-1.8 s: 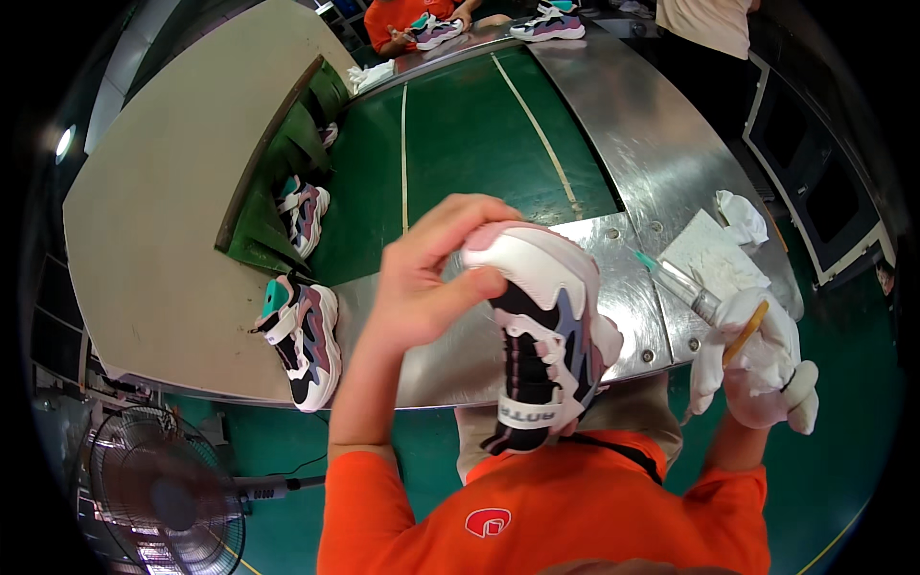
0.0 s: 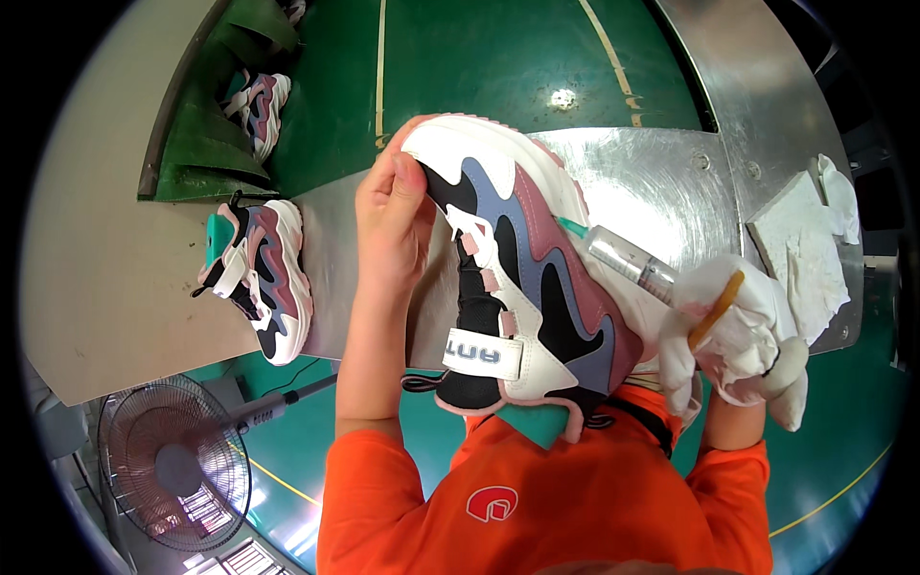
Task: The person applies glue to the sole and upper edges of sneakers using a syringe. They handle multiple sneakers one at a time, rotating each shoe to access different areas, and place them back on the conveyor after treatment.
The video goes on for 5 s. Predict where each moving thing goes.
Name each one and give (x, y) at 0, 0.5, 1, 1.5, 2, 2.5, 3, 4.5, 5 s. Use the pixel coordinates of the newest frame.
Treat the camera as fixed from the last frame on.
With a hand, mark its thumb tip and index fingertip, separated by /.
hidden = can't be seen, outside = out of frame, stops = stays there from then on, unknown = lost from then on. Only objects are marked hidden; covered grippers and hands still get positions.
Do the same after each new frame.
white, black and mauve sneaker with teal last: (520, 280) (525, 278) (530, 271) (513, 269) (512, 249) (461, 276) (490, 285) (521, 279) (534, 261)
glue syringe with green tip: (640, 267) (671, 320) (696, 348) (693, 340) (689, 329) (681, 321) (685, 322) (725, 352) (727, 290)
left hand: (404, 155)/(445, 122) (400, 153)/(438, 122) (403, 141)/(436, 120) (398, 135)/(429, 162) (437, 193)/(439, 182) (385, 306)/(378, 284) (410, 351)/(426, 330) (423, 347)/(421, 321) (533, 277)/(493, 192)
right hand: (738, 351)/(690, 292) (769, 386)/(727, 327) (781, 409)/(742, 351) (754, 476)/(726, 366) (735, 477)/(710, 364) (711, 481)/(713, 356) (707, 471)/(692, 348) (663, 490)/(713, 373) (645, 394)/(707, 308)

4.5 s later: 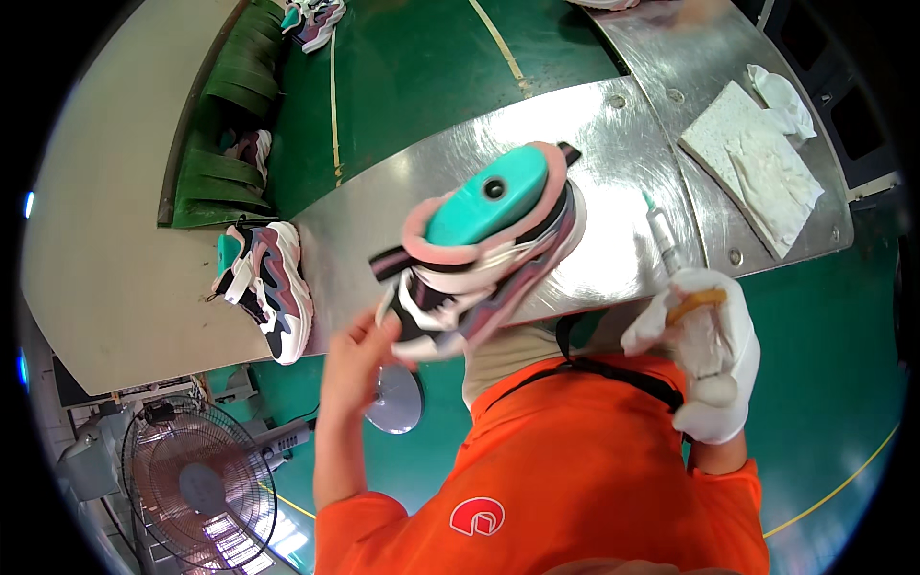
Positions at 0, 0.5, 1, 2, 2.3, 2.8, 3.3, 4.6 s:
white, black and mauve sneaker with teal last: (482, 252) (467, 216) (467, 211) (474, 230) (446, 225) (470, 244) (492, 245) (478, 243)
glue syringe with green tip: (667, 247) (661, 198) (646, 221) (690, 115) (742, 170) (700, 219) (633, 252) (638, 153)
left hand: (399, 321)/(401, 305) (461, 223)/(426, 170) (454, 203)/(411, 146) (472, 246)/(423, 186) (435, 266)/(351, 212) (467, 262)/(409, 206) (500, 268)/(441, 204) (481, 256)/(436, 209)
right hand: (646, 416)/(667, 277) (608, 323)/(645, 221) (701, 395)/(658, 238) (637, 202)/(663, 115) (672, 229)/(719, 168) (706, 293)/(706, 214) (677, 393)/(634, 272) (588, 280)/(625, 173)

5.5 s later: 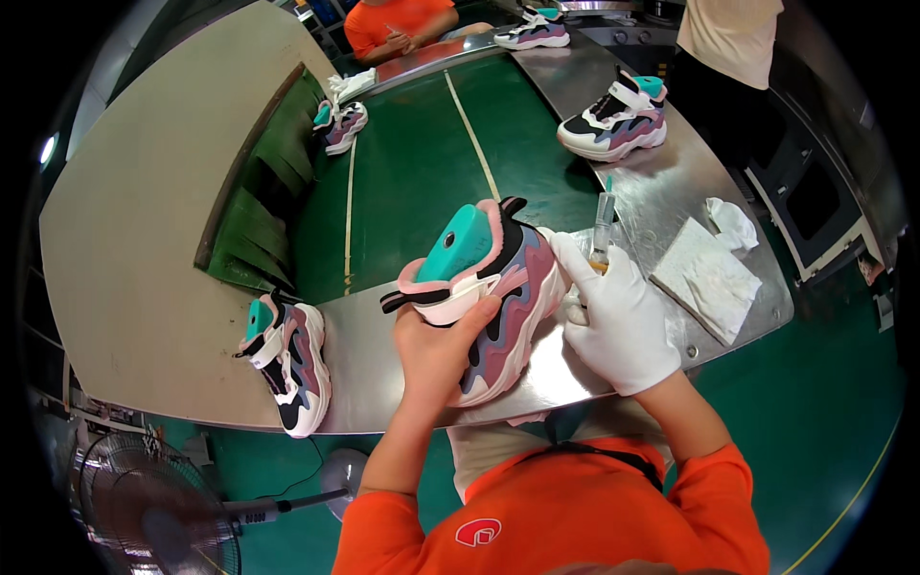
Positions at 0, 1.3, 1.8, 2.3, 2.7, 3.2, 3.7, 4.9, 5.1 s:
white, black and mauve sneaker with teal last: (486, 299) (513, 325) (514, 315) (519, 314) (505, 322) (509, 326) (513, 301) (508, 337) (498, 346)
glue syringe with green tip: (602, 230) (719, 194) (686, 179) (752, 199) (722, 245) (674, 213) (709, 267) (715, 293) (715, 293)
left hand: (494, 297)/(455, 264) (517, 326)/(485, 297) (530, 327)/(489, 298) (525, 321)/(481, 290) (496, 326)/(440, 293) (521, 346)/(469, 315) (509, 310)/(452, 281) (504, 338)/(476, 288) (499, 336)/(476, 285)
right hand: (586, 308)/(560, 240) (630, 255)/(687, 182) (610, 255)/(648, 184) (670, 235)/(721, 183) (652, 298)/(700, 224) (597, 314)/(653, 208) (638, 345)/(690, 260) (615, 323)/(626, 329) (589, 334)/(599, 334)

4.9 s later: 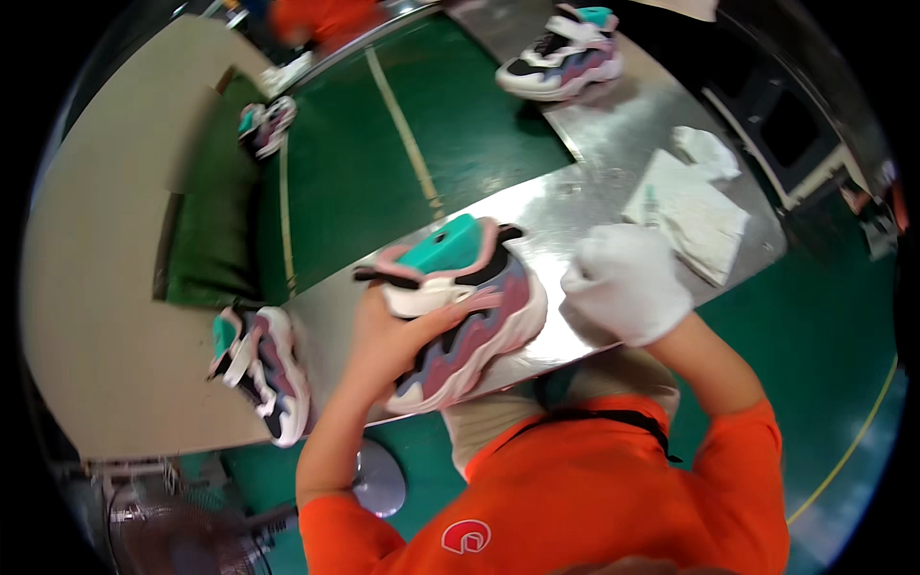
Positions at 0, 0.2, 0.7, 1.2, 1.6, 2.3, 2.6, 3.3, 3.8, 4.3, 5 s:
white, black and mauve sneaker with teal last: (460, 313) (449, 325) (490, 327) (500, 323) (499, 323) (486, 330) (503, 248) (671, 123) stops
glue syringe with green tip: (650, 216) (650, 216) (650, 216) (650, 216) (650, 216) (719, 240) (710, 234) (744, 202) (737, 214) (718, 242) (700, 250)
white, black and mauve sneaker with teal last: (563, 60) (563, 60) (563, 60) (563, 60) (563, 60) (563, 60) (563, 60) (563, 60) (597, 61) (486, 113) (418, 397)
left hand: (451, 315)/(416, 269) (445, 315)/(414, 265) (502, 321)/(453, 262) (512, 321)/(462, 266) (517, 323)/(460, 259) (492, 340)/(452, 289) (526, 251)/(477, 192) (617, 84)/(590, 54) (531, 74)/(541, 101) (425, 107)/(410, 117) (519, 181)/(518, 166)
right hand: (572, 278)/(586, 282) (548, 294)/(560, 292) (617, 289)/(629, 298) (599, 289)/(616, 292) (613, 262)/(626, 262) (656, 320)/(675, 240) (652, 326)/(657, 257) (658, 329)/(689, 267) (655, 312)/(686, 258) (661, 308)/(688, 252) (684, 296)/(698, 230)

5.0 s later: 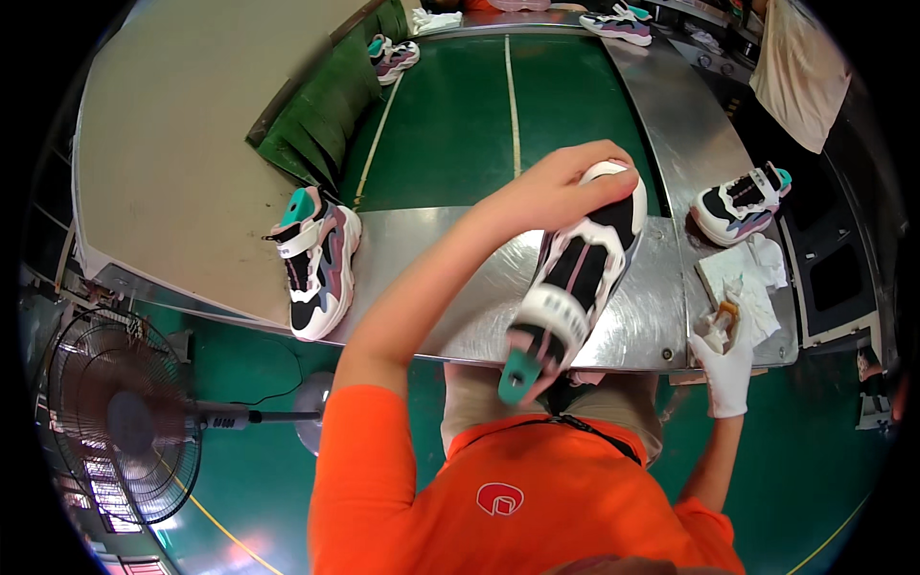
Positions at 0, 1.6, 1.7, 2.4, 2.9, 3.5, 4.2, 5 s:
glue syringe with green tip: (724, 302) (705, 310) (701, 308) (545, 272) (586, 216) (607, 230) (548, 240) (590, 260)
white, black and mauve sneaker with teal last: (578, 273) (554, 334) (556, 332) (533, 341) (549, 342) (544, 346) (533, 346) (544, 343)
left hand: (628, 192)/(623, 182) (533, 373)/(542, 345) (532, 372)/(537, 341) (539, 401)/(543, 361) (527, 385)/(527, 355) (510, 373)/(515, 359) (523, 375)/(533, 368) (522, 378)/(534, 362)
right hand: (695, 340)/(725, 296) (722, 353)/(721, 332) (726, 344)/(721, 335) (704, 278)/(590, 281) (641, 273)/(564, 296) (618, 273)/(565, 283) (631, 273)/(585, 289) (704, 263)/(627, 295)

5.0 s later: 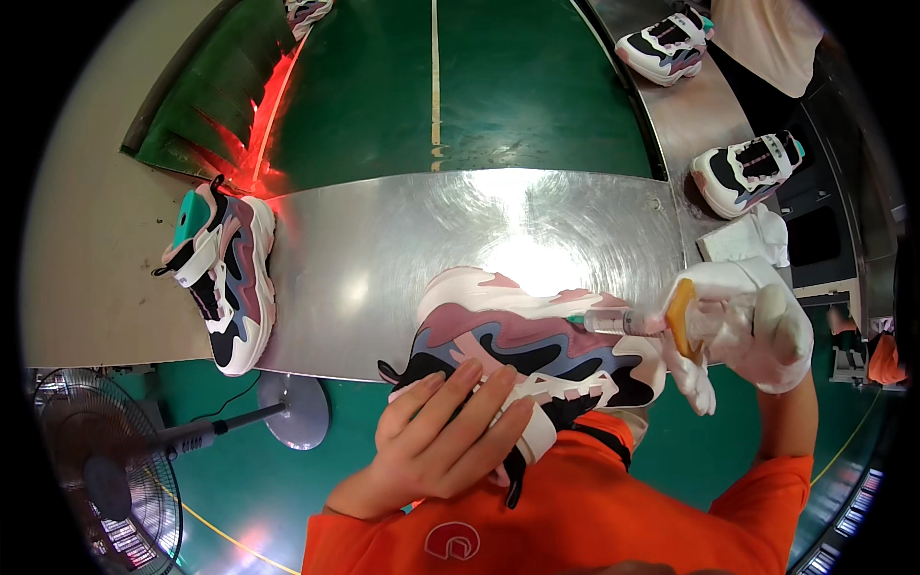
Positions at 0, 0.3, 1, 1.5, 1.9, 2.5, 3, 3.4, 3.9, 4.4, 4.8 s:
glue syringe with green tip: (630, 322) (653, 328) (676, 338) (706, 356) (709, 362) (705, 388) (707, 400) (678, 381) (644, 368) (682, 379) (717, 321)
white, black and mauve sneaker with teal last: (525, 356) (535, 357) (540, 360) (542, 360) (553, 362) (557, 358) (565, 354) (590, 330) (598, 305) (585, 332) (564, 350)
left hand: (502, 426)/(517, 401) (497, 418)/(514, 400) (488, 411)/(502, 396) (493, 414)/(498, 394) (515, 424)/(513, 408) (538, 422)/(520, 407) (541, 417)/(526, 398) (549, 385)/(545, 335) (571, 334)/(544, 264) (547, 397)/(537, 332) (526, 418)/(521, 381)
right hand: (790, 336)/(645, 315) (817, 366)/(667, 326) (767, 339)/(701, 345) (815, 397)/(702, 359) (798, 414)/(704, 369) (761, 459)/(702, 394) (752, 492)/(693, 399) (661, 526)/(671, 408) (605, 489)/(634, 423) (626, 489)/(667, 423) (635, 407)/(704, 342)

